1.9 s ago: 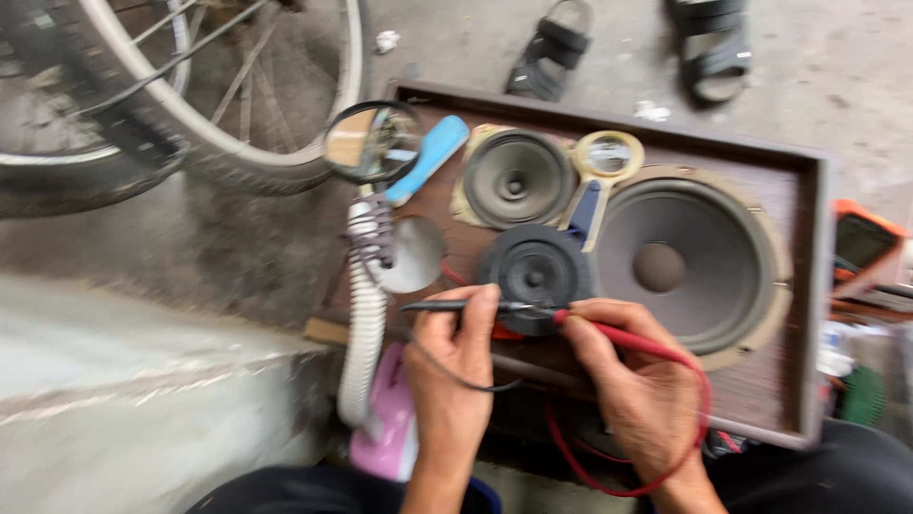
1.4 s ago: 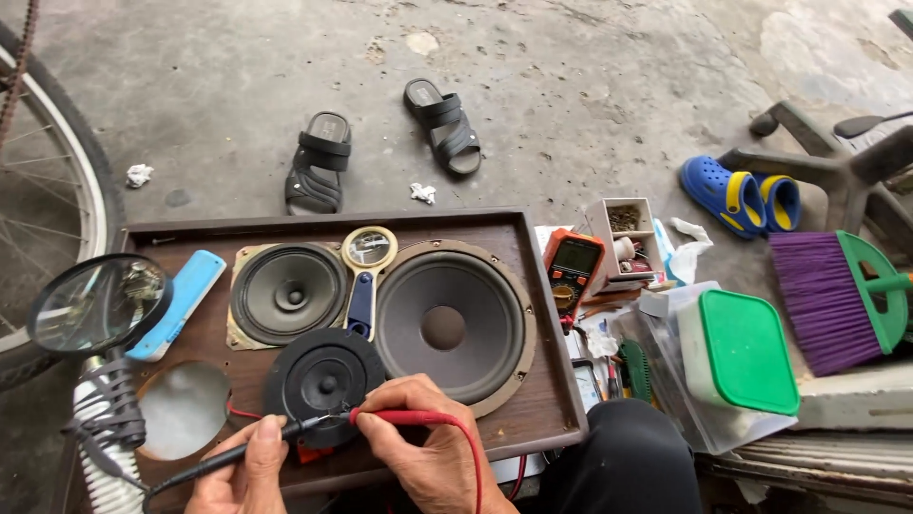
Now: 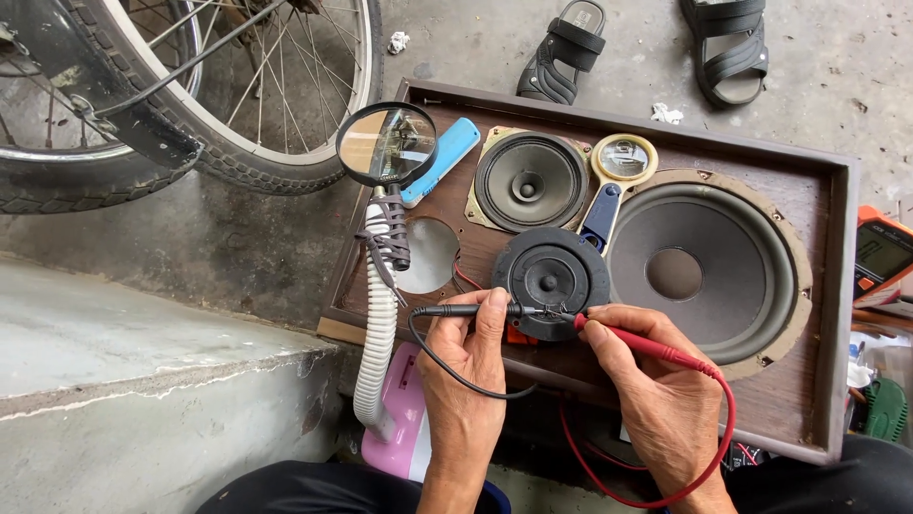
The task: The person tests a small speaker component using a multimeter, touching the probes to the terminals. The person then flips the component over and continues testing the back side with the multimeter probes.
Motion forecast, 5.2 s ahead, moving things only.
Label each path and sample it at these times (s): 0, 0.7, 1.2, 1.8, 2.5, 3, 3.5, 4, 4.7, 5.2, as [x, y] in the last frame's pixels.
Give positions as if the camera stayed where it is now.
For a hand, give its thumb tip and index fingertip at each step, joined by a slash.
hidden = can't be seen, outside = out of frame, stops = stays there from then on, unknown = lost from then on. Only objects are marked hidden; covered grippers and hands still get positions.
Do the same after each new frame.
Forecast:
black multimeter probe: [475, 310] [474, 310] [473, 310] [474, 310] [474, 310] [475, 309] [476, 309] [476, 310] [484, 311] [498, 311]
left hand: [497, 297]/[504, 304] [494, 297]/[504, 302] [494, 298]/[504, 303] [494, 298]/[504, 303] [495, 297]/[503, 304] [497, 297]/[506, 302] [497, 297]/[506, 303] [497, 297]/[504, 304] [506, 299]/[511, 301] [520, 303]/[523, 302]
right hand: [590, 326]/[589, 322] [586, 326]/[585, 322] [588, 326]/[587, 320] [588, 326]/[584, 320] [589, 326]/[585, 322] [591, 327]/[585, 322] [590, 325]/[587, 321] [591, 325]/[588, 319] [614, 322]/[611, 322] [610, 323]/[605, 322]

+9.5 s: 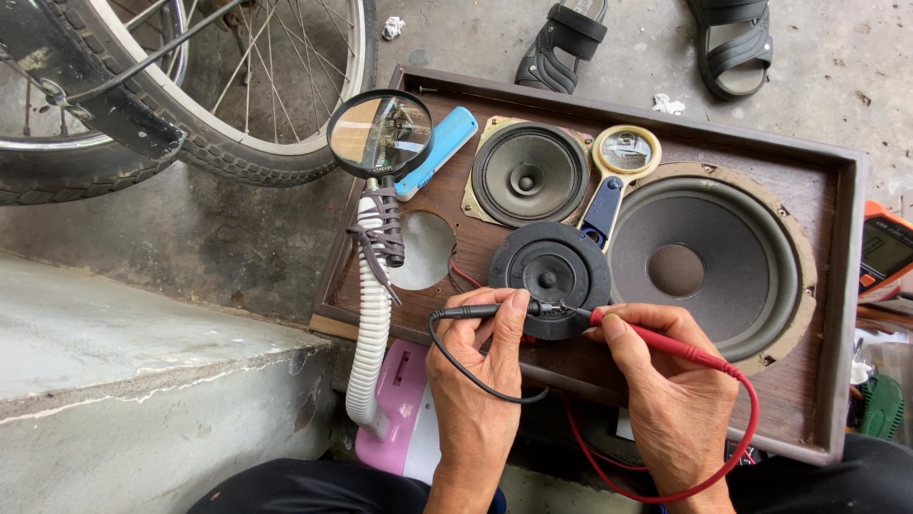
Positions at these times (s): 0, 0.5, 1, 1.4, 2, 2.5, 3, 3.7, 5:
black multimeter probe: [494, 310] [497, 310] [490, 309] [491, 305] [482, 312] stops
red multimeter probe: [646, 336] [652, 332] [662, 326] [675, 327] [658, 331] stops
left hand: [518, 301]/[520, 299] [520, 301]/[521, 299] [523, 291]/[517, 304] [521, 287]/[519, 293] [506, 297]/[514, 302] stops
right hand: [610, 320]/[607, 320] [613, 316]/[609, 321] [629, 310]/[627, 322] [643, 310]/[638, 328] [624, 319]/[612, 331] [626, 317]/[616, 326] [624, 316]/[613, 326] [619, 315]/[614, 324] [619, 311]/[616, 318]

